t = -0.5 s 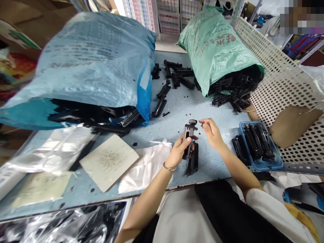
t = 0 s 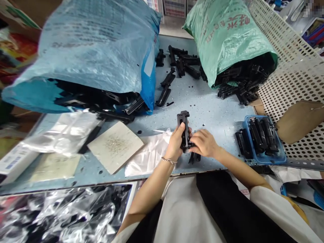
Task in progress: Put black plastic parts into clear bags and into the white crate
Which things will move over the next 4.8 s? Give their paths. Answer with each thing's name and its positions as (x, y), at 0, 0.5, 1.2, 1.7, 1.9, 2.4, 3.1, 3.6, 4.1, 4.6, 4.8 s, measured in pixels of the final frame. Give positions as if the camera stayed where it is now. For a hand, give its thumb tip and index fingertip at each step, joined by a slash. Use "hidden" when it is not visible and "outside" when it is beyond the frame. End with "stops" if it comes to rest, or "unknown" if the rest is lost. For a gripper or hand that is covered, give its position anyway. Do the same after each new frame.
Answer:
bunch of black plastic parts: (184, 131) (188, 147) (198, 154) stops
bunch of black plastic parts: hidden hidden (194, 135) (180, 132) (183, 134) (181, 146) (180, 148) (190, 132) (189, 150) (193, 155) (193, 155)
bunch of black plastic parts: hidden hidden hidden hidden hidden hidden hidden hidden (244, 94) (202, 125) (188, 134)
left hand: (186, 122)/(189, 125) (187, 137)/(183, 132) (197, 127)/(196, 120) (183, 122)/(183, 119) (185, 124)/(184, 120) (187, 130)/(192, 138) (186, 132)/(194, 140) (194, 134)/(180, 120) (184, 141)/(181, 132) (195, 126)/(200, 124) (197, 130)/(194, 125)
right hand: (189, 145)/(191, 141) (212, 101)/(209, 100) (199, 125)/(198, 118) (188, 143)/(191, 141) (185, 154)/(191, 151) (196, 133)/(194, 137) (195, 142)/(195, 135) (192, 121)/(192, 128) (246, 89)/(245, 89) (207, 111)/(202, 112) (200, 125)/(198, 120)

